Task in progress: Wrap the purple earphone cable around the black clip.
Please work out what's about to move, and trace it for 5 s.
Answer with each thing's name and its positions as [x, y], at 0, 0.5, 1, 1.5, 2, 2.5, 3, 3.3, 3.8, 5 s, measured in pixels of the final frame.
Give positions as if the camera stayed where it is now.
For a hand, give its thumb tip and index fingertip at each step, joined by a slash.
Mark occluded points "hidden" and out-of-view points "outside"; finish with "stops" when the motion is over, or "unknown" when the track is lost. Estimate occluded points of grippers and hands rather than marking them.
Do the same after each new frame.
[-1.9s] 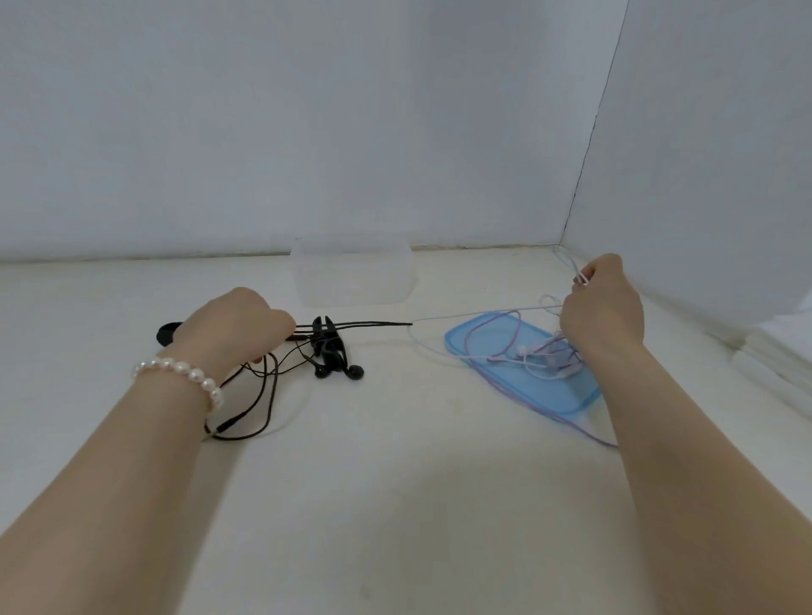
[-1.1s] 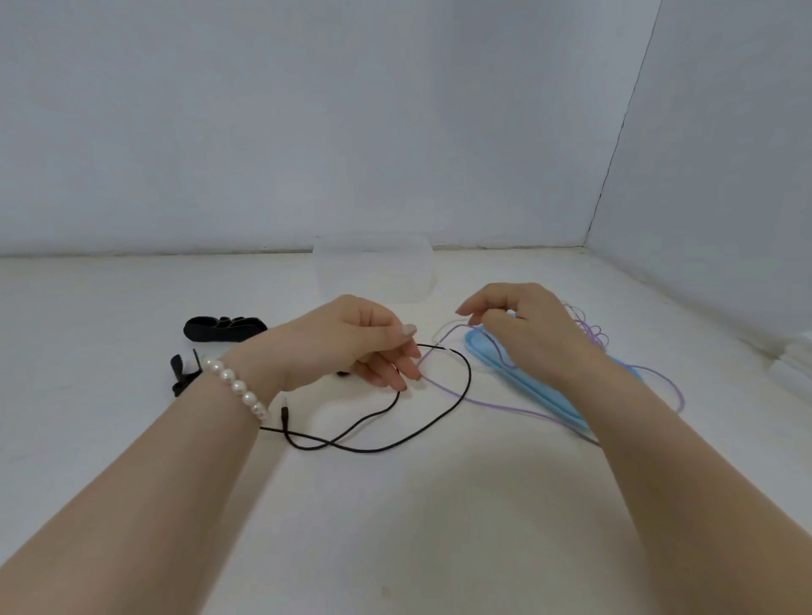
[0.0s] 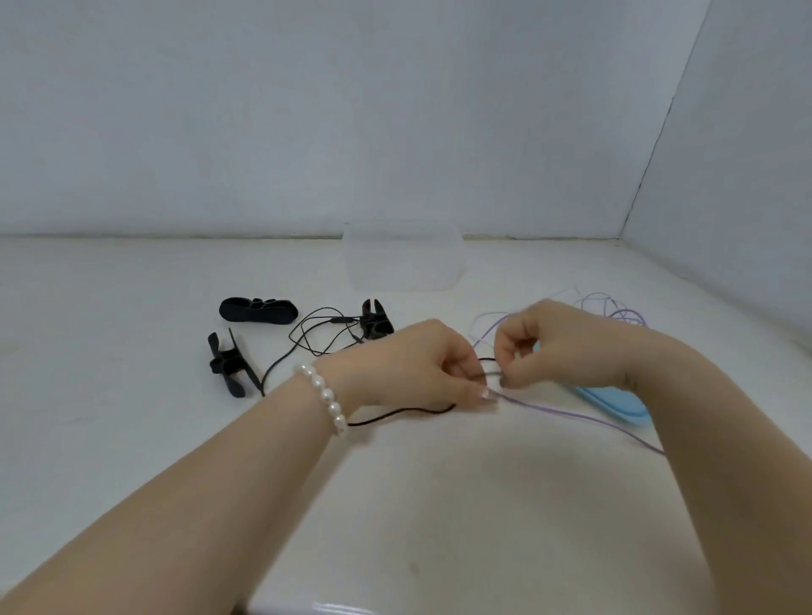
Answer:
black earphones: [336, 345] [322, 319] [377, 381] [354, 356] [336, 321] stops
purple earphones: [571, 399] [571, 399] [571, 399] [571, 399] [571, 399] [595, 337] [544, 314] [516, 363] [472, 335] [496, 377]
white earphones: [584, 302] [584, 302] [584, 302] [508, 324] [607, 334] [600, 342] [590, 343] [575, 370] [513, 355] [540, 387]
left hand: [493, 397]/[482, 398] [240, 215]/[240, 227] [410, 275]/[368, 265] [412, 252]/[415, 289] [318, 258]/[305, 213] [528, 392]/[530, 336] [447, 303]/[445, 270] [529, 333]/[535, 280] [402, 258]/[456, 304] [443, 270]/[463, 314]
right hand: [504, 383]/[510, 381] [526, 304]/[539, 334] [466, 322]/[491, 346] [506, 321]/[491, 320] [618, 251]/[612, 278] [587, 308]/[591, 314] [590, 203]/[545, 225] [522, 292]/[502, 239] [595, 268]/[592, 266] [541, 310]/[543, 293]

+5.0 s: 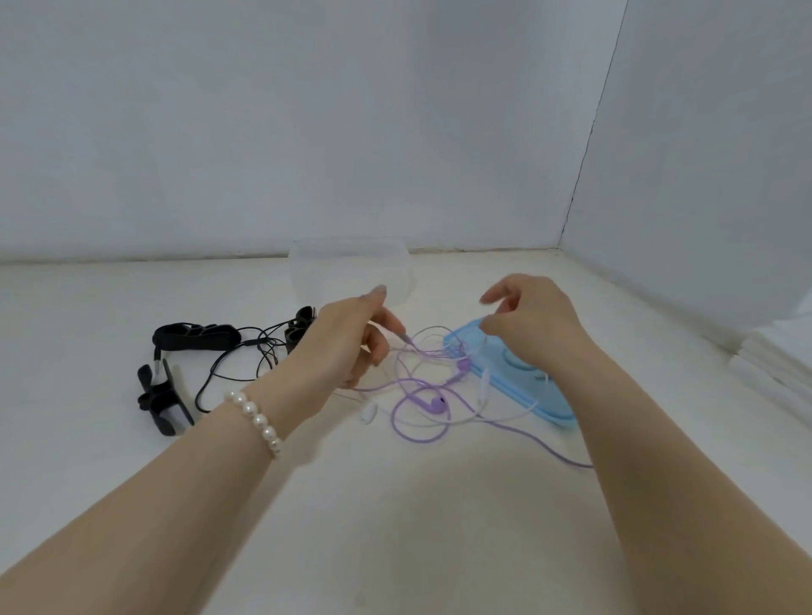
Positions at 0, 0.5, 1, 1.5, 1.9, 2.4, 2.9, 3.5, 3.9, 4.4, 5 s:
purple earphones: [434, 393] [433, 374] [462, 334] [440, 351] [439, 358] [438, 350] [418, 376] [418, 376] [418, 376] [418, 376] [404, 398]
white earphones: [476, 399] [476, 367] [503, 355] [490, 365] [497, 369] [502, 376] [482, 400] [473, 343] [479, 278] [443, 390] [511, 359]
left hand: [384, 288]/[406, 331] [330, 254]/[367, 254] [314, 267]/[301, 288] [283, 245]/[293, 280] [286, 248]/[315, 246] [254, 266]/[269, 281] [416, 301]/[402, 229] [355, 274]/[325, 319] [299, 248]/[279, 304] [368, 305]/[375, 328] [327, 350]/[361, 328]
right hand: [482, 321]/[483, 305] [496, 306]/[498, 317] [637, 231]/[623, 215] [569, 263]/[556, 242] [575, 239]/[551, 270] [619, 234]/[593, 259] [482, 265]/[466, 299] [536, 259]/[544, 290] [649, 259]/[590, 282] [544, 314]/[517, 276] [542, 257]/[565, 281]

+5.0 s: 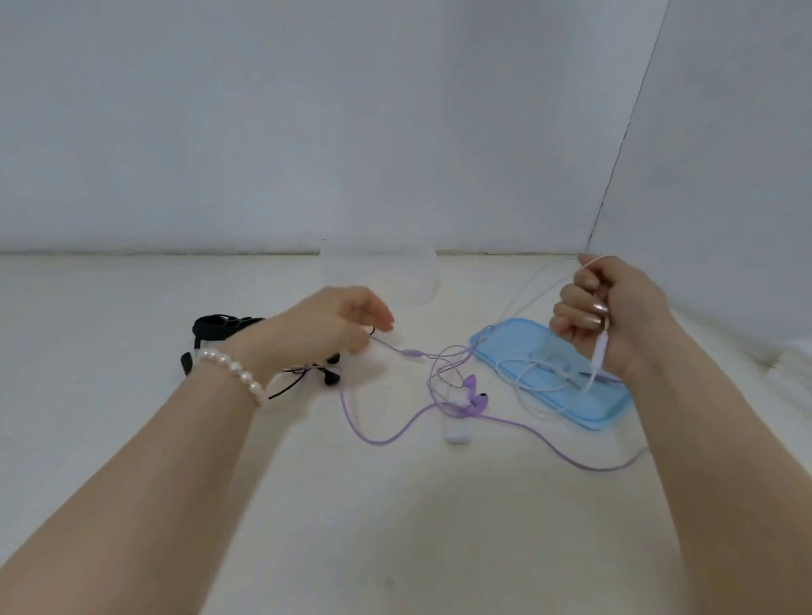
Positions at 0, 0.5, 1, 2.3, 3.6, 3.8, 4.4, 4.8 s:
purple earphones: [438, 393] [463, 402] [437, 294] [455, 341] [439, 398] [445, 398] [431, 396] [407, 398]
white earphones: [539, 361] [553, 359] [586, 333] [538, 342] [521, 355] [527, 355] [530, 376] [546, 360]
left hand: [360, 344]/[392, 324] [432, 368]/[465, 327] [334, 239]/[307, 256] [398, 316]/[417, 227] [448, 313]/[464, 342] [458, 325]/[459, 355] [438, 305]/[433, 331] [451, 322]/[434, 344]
right hand: [576, 261]/[600, 286] [585, 247]/[587, 259] [669, 268]/[674, 257] [531, 253]/[514, 287] [506, 292]/[536, 316] [498, 305]/[539, 313] [494, 356]/[552, 346] [528, 340]/[537, 333]

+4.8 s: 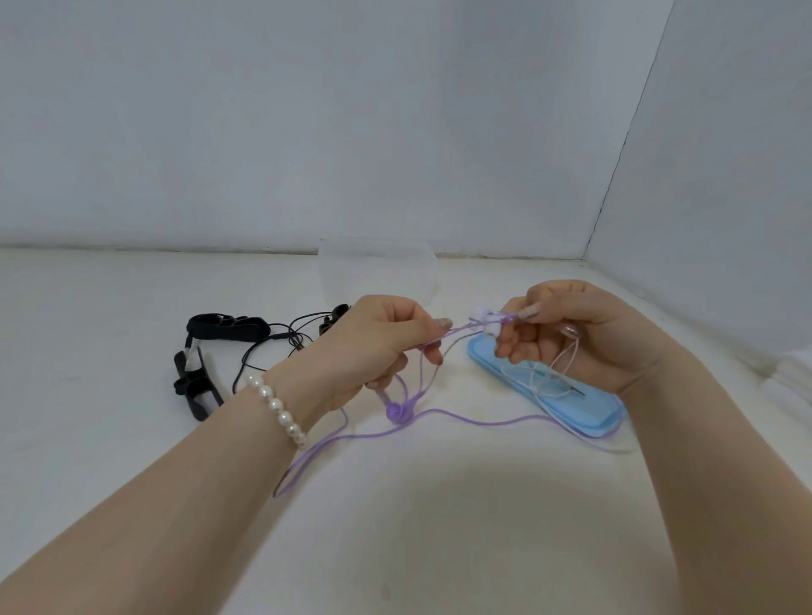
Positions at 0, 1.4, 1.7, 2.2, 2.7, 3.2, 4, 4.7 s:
left hand: [450, 325]/[432, 348] [462, 352]/[463, 359] [447, 314]/[442, 334] [463, 336]/[467, 353] [468, 338]/[455, 352] [456, 316]/[450, 325] [442, 313]/[443, 318] [470, 344]/[456, 344]
right hand: [528, 345]/[537, 338] [481, 356]/[532, 331] [502, 340]/[526, 311] [499, 336]/[512, 304] [507, 315]/[525, 283] [490, 303]/[503, 289] [474, 347]/[460, 316] [493, 347]/[482, 342]

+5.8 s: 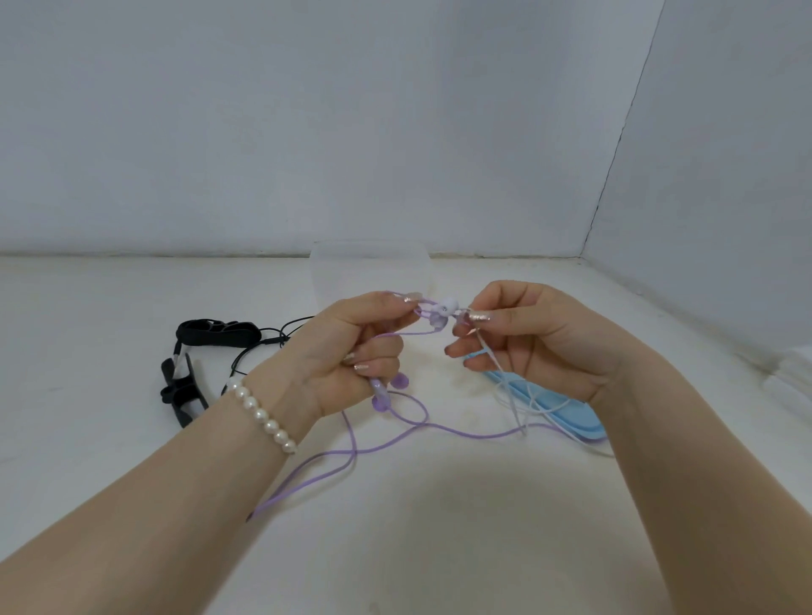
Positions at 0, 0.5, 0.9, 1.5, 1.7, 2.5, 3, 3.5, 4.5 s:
purple earphones: [391, 399] [391, 414] [394, 401] [401, 412] [399, 412] [404, 420] [409, 422] [406, 417] [402, 408]
white earphones: [507, 378] [514, 380] [531, 383] stops
left hand: [413, 307]/[410, 310] [421, 351]/[448, 353] [426, 344]/[438, 339] [402, 361]/[461, 351] [423, 317]/[448, 342] [451, 362]/[460, 335] [465, 358]/[457, 356] [449, 327]/[458, 329] [413, 329]/[443, 327]
right hand: [476, 328]/[476, 324] [472, 306]/[463, 328] [484, 356]/[482, 356] [488, 340]/[471, 335] [485, 350]/[459, 344] [488, 356]/[471, 351] [490, 361]/[486, 351] [460, 356]/[484, 368] [481, 356]/[470, 348]

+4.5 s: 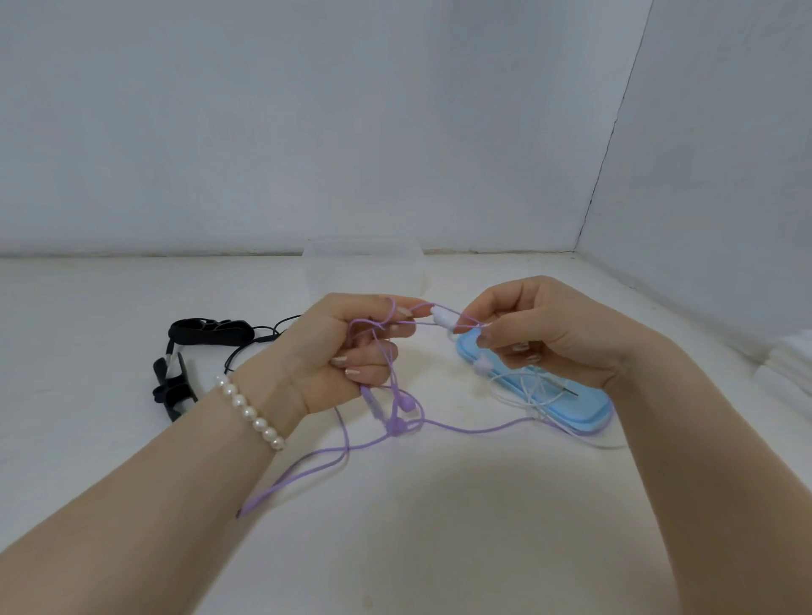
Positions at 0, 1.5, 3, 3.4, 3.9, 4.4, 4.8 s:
purple earphones: [393, 403] [382, 404] [400, 413] [370, 379] [373, 385] [374, 381] [386, 383]
white earphones: [523, 380] [532, 375] [523, 357] [542, 373] [524, 377] [515, 381] [525, 345]
left hand: [404, 324]/[433, 322] [399, 321]/[428, 320] [413, 340]/[411, 344] [380, 288]/[391, 319] [410, 305]/[410, 339] [398, 322]/[406, 334] [398, 318]/[424, 333]
right hand: [472, 351]/[460, 343] [507, 339]/[500, 328] [527, 281]/[494, 246] [522, 305]/[505, 300] [474, 317]/[467, 294] [521, 409]/[508, 368] [539, 324]/[530, 310]

